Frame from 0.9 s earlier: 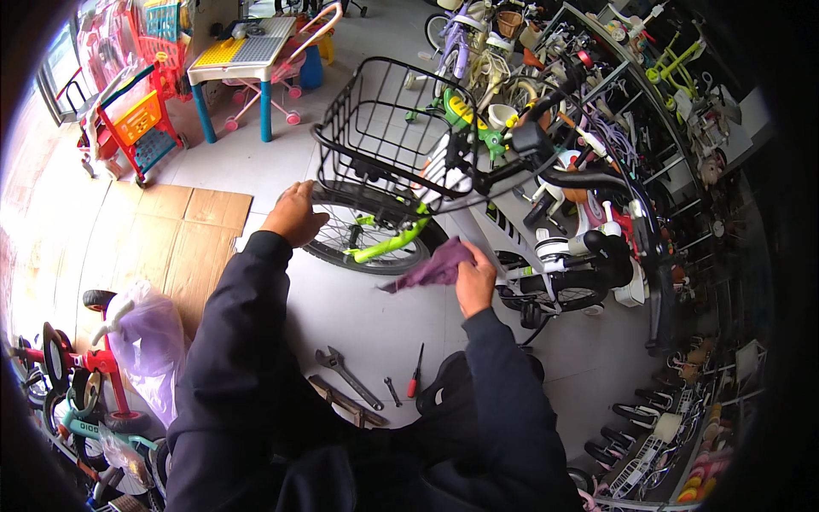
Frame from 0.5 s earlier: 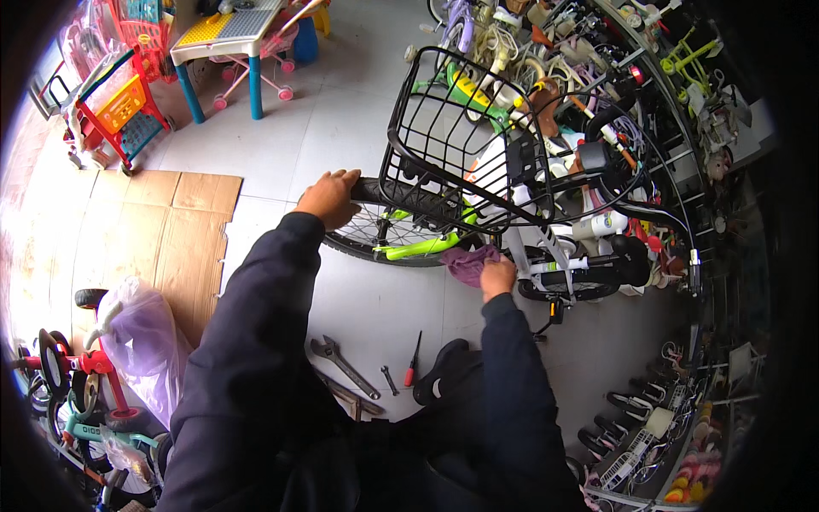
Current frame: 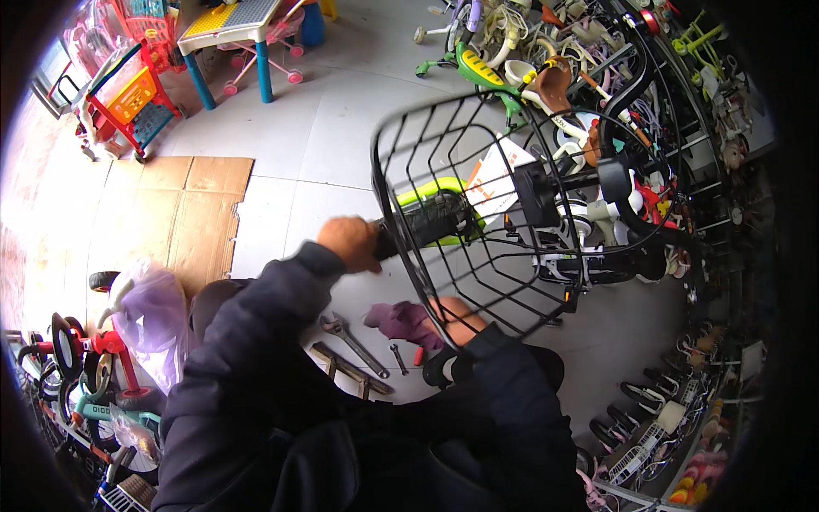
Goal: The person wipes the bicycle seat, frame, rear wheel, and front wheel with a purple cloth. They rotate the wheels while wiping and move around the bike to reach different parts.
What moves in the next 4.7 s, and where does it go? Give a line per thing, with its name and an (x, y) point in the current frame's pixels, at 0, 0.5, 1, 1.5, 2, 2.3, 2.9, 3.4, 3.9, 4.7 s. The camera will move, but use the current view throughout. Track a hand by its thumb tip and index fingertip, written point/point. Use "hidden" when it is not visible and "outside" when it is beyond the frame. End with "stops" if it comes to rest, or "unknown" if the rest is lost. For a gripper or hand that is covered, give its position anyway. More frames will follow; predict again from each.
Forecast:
purple cloth: (404, 321) (414, 303) (404, 234) (361, 228) (359, 240) (365, 245) (376, 253) (407, 244) stops
left hand: (375, 270)/(365, 243) (406, 305)/(406, 312) (411, 244)/(398, 236) (371, 243)/(364, 238) (375, 257)/(377, 247) (369, 293)/(365, 294) (386, 261)/(379, 259) (411, 261)/(409, 242) (408, 254)/(394, 242) (380, 245)/(379, 218)
right hand: (418, 320)/(413, 320) (421, 316)/(414, 297) (439, 355)/(439, 336) (435, 323)/(441, 319) (432, 321)/(443, 315) (437, 310)/(452, 306) (428, 306)/(445, 296) (424, 313)/(445, 295) (420, 319)/(445, 301) (390, 318)/(396, 294)

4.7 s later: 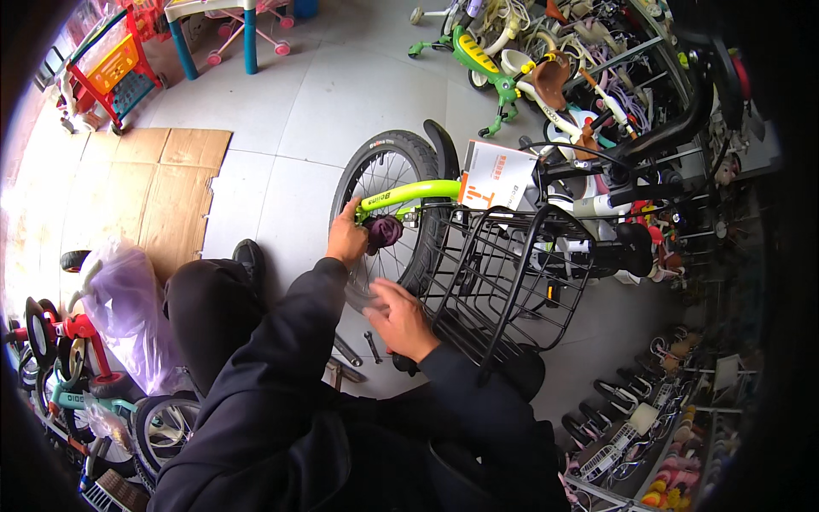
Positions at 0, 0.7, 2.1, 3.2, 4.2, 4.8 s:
purple cloth: (383, 230) (386, 264) (389, 278) (391, 272) (385, 276) (380, 274)
bicycle with lime fork and black basket: (489, 215) (501, 252) (498, 250) (488, 256) (489, 266) (487, 269)
left hand: (358, 227)/(359, 199) (364, 251)/(366, 241) (376, 262)/(379, 267) (367, 226)/(371, 236) (379, 250)/(385, 249) (380, 252)/(385, 251)
right hand: (367, 307)/(373, 281) (361, 280)/(373, 272) (373, 305)/(382, 295) (354, 299)/(369, 280) (368, 290)/(378, 276) (382, 279)/(392, 261)

